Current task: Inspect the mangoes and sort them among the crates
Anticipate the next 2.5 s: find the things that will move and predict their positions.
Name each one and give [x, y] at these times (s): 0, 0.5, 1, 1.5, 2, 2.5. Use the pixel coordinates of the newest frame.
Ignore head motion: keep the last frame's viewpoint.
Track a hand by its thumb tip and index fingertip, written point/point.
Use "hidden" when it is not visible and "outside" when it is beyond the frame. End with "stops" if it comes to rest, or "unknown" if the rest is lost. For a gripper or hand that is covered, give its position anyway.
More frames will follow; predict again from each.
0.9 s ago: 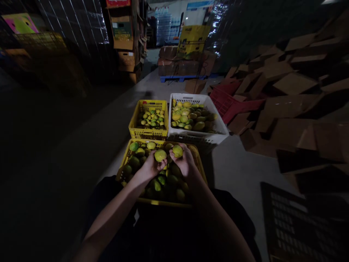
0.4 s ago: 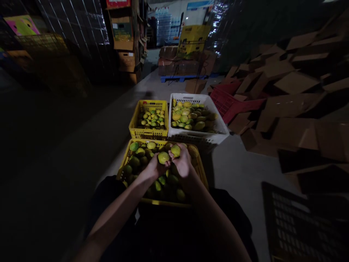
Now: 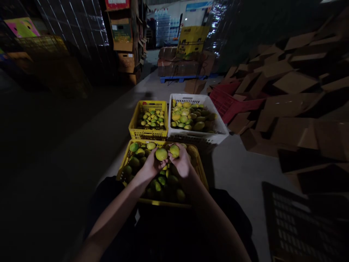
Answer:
pale green mango: [161, 154] [158, 144] [158, 147] [147, 149] [146, 149] [141, 147]
left hand: [157, 148]/[165, 150] [163, 150]/[159, 138] [160, 143]/[161, 140] [145, 143]/[145, 136] [141, 144]/[143, 136] [140, 142]/[140, 136]
right hand: [172, 139]/[173, 145] [182, 133]/[174, 141] [181, 134]/[175, 140] [168, 141]/[167, 141] [168, 146]/[164, 146] unknown

